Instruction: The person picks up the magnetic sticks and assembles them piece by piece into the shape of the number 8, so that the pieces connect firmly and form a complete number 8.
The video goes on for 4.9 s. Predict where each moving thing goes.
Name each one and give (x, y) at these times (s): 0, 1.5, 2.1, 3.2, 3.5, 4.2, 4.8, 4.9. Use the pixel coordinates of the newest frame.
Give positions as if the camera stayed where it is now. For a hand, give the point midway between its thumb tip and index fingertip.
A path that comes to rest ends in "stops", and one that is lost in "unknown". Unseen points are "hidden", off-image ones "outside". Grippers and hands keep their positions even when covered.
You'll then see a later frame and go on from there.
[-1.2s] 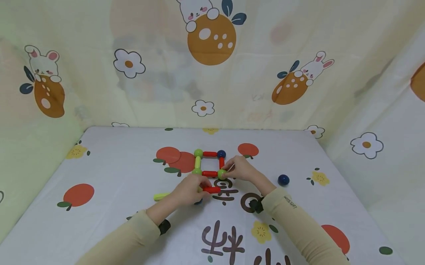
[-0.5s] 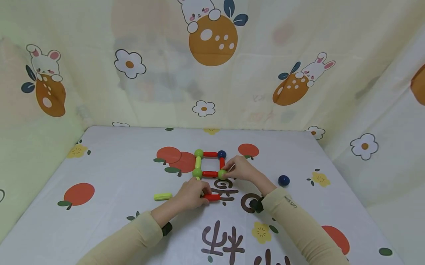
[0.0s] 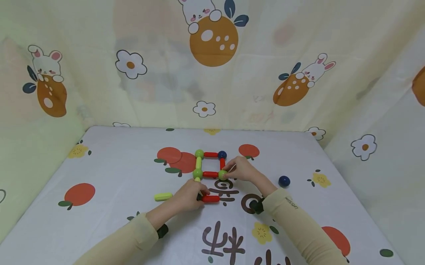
dark blue magnetic ball: (284, 181) (284, 181) hidden (283, 181) (282, 181) (255, 189) (233, 195) (230, 195)
right hand: (229, 173) (233, 170) (254, 170) (286, 176) (285, 179) (260, 185) (239, 191) (236, 192)

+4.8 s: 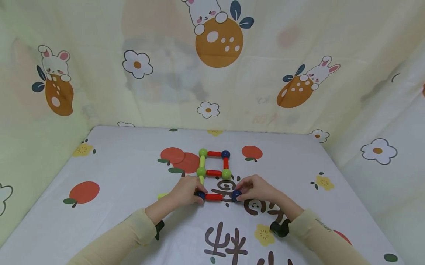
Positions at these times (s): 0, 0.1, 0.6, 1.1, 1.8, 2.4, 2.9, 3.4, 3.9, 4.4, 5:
dark blue magnetic ball: (236, 196) (233, 196) (227, 197) stops
yellow-green magnetic stick: (163, 196) (163, 196) (163, 196) (163, 196) (166, 196) (169, 196) (169, 195) (178, 189) (198, 180) (212, 181) (225, 184)
left hand: (214, 195) (214, 195) (213, 195) (213, 194) (198, 188) (181, 195) (180, 194) (188, 189) (206, 181) (221, 180) (231, 183)
right hand: (242, 192) (239, 192) (233, 194) (234, 195) (233, 195) (235, 196) stops

